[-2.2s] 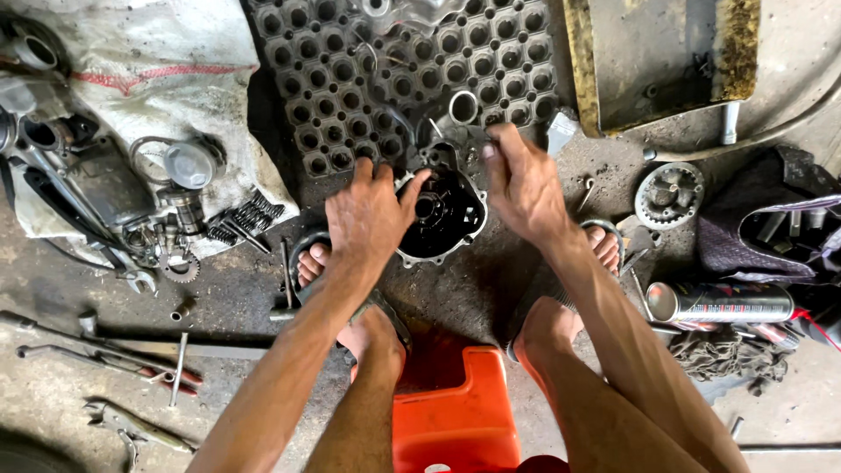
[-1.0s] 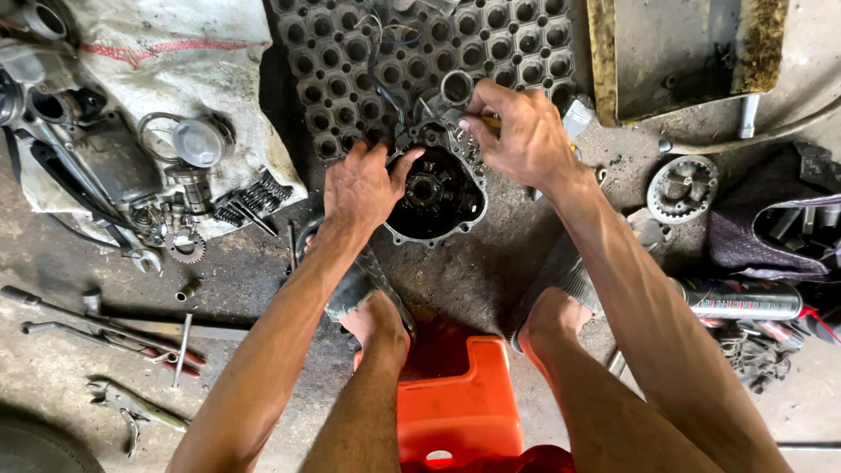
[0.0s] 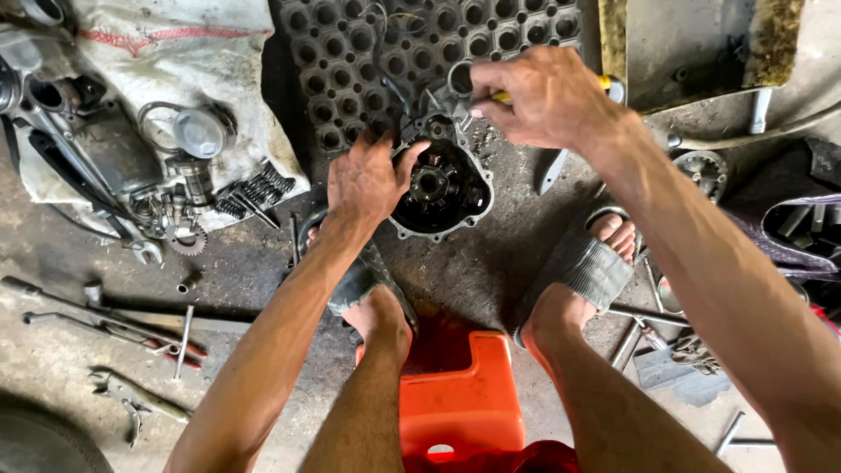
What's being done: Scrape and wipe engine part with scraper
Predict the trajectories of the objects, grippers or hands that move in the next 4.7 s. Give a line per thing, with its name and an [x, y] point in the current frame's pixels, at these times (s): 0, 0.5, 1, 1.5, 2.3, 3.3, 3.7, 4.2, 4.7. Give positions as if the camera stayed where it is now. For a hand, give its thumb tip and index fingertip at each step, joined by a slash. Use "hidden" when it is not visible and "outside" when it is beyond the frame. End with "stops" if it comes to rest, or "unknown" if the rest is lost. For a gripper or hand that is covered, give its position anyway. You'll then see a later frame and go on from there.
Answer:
right hand: [478, 99]/[483, 95] [477, 120]/[486, 115] [479, 113]/[486, 111] [473, 111]/[486, 110] [474, 110]/[487, 107] [476, 119]/[480, 112] [479, 123]/[478, 113] [475, 130]/[480, 116] [469, 111]/[479, 111]

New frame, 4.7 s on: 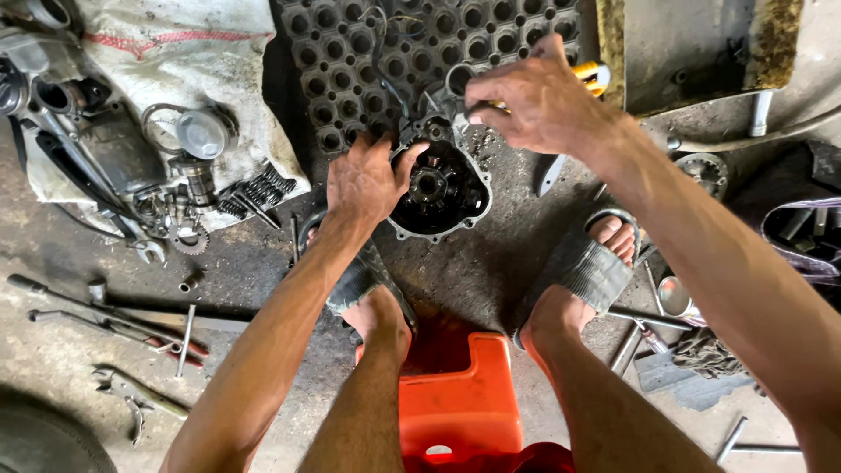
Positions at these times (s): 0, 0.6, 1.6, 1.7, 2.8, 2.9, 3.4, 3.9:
yellow utility knife scraper: [534, 97] [533, 92] [531, 91] [536, 99] [537, 106] [551, 100] [546, 149] [550, 194]
left hand: [423, 147]/[397, 142] [422, 145]/[396, 142] [421, 145]/[396, 139] [422, 146]/[397, 145] [420, 147]/[393, 143] [421, 147]/[394, 142] [431, 146]/[390, 118] [505, 226]/[474, 158]
right hand: [467, 113]/[477, 114] [473, 108]/[489, 116] [470, 114]/[484, 116] [473, 117]/[480, 118] [479, 147]/[481, 134] [477, 114]/[477, 118] [504, 111]/[503, 127] [550, 146]/[537, 171]

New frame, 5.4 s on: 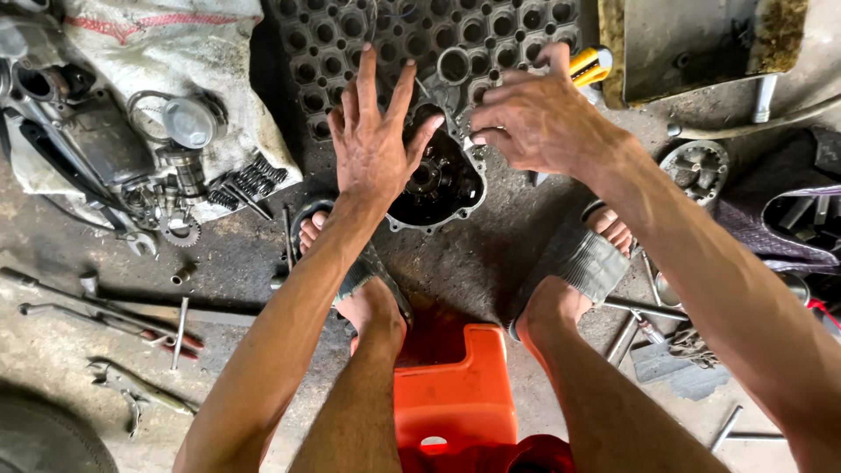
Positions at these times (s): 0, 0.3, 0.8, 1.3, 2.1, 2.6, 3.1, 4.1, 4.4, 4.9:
yellow utility knife scraper: [541, 97] [538, 96] [540, 106] [545, 106] [555, 131] [558, 150] [555, 187] [566, 202] [563, 206] [543, 225]
left hand: [440, 116]/[407, 63] [445, 116]/[415, 63] [443, 114]/[412, 64] [444, 112]/[413, 61] [444, 116]/[413, 64] [442, 116]/[411, 64] [443, 116]/[410, 65] [475, 137]/[416, 71] stops
right hand: [476, 150]/[488, 138] [482, 131]/[485, 137] [486, 153]/[489, 147] [490, 150]/[495, 149] [498, 174]/[505, 172] [495, 181]/[498, 178] [498, 196]/[500, 196] [510, 196]/[511, 204] [506, 194]/[506, 200] [493, 211]/[494, 215]

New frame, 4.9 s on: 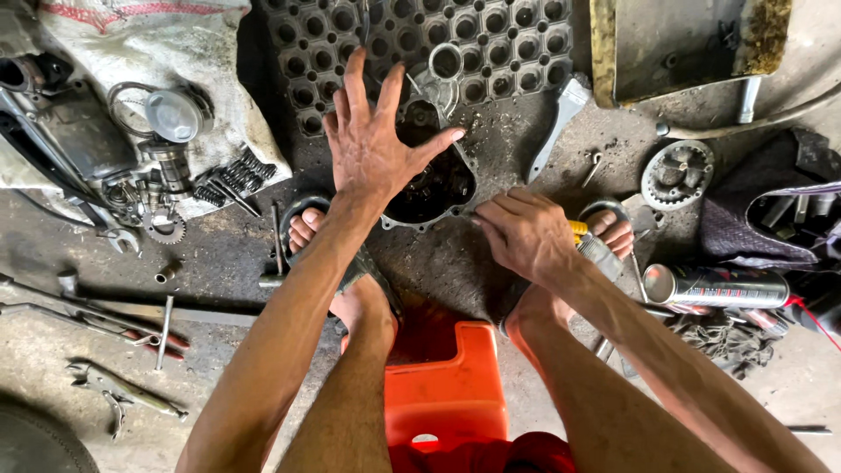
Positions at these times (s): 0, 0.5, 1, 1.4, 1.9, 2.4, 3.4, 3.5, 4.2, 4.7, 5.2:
metal engine side cover: [419, 166] [419, 164] [421, 165] [421, 167] [400, 162] [400, 123] [407, 120] stops
yellow utility knife scraper: [531, 225] [535, 224] [551, 187] [558, 164] [587, 186] [527, 185] [509, 184] [512, 182] stops
left hand: [463, 134]/[402, 71] [462, 134]/[401, 70] [461, 137]/[403, 71] [388, 149]/[371, 130] [417, 112]/[430, 109] [451, 100]/[448, 28] [463, 122]/[414, 39] stops
right hand: [482, 211]/[483, 215] [486, 207]/[488, 217] [501, 166]/[497, 182] [534, 135]/[528, 146] [593, 149]/[578, 151] [482, 163]/[485, 166] [471, 160]/[472, 161] [471, 161]/[471, 161] [478, 166]/[465, 168] [483, 165]/[471, 165] [485, 169]/[470, 175]

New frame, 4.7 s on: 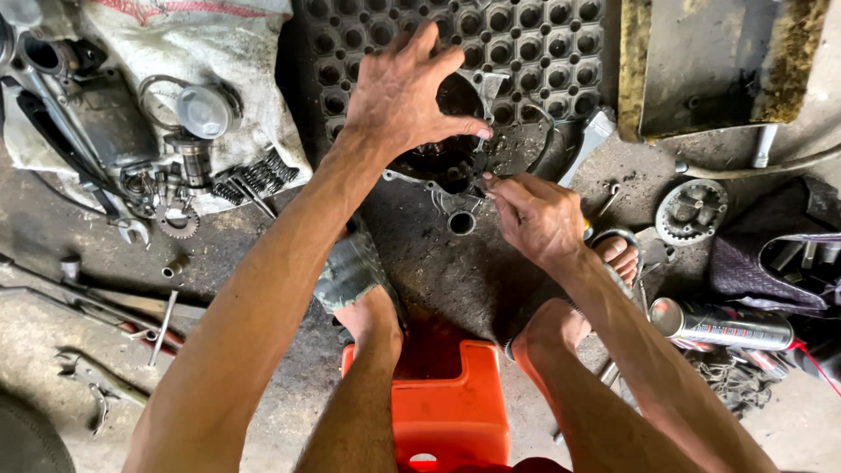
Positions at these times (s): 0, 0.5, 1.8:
right hand: [502, 186]/[490, 185] [503, 190]/[488, 195] [494, 198]/[477, 199]

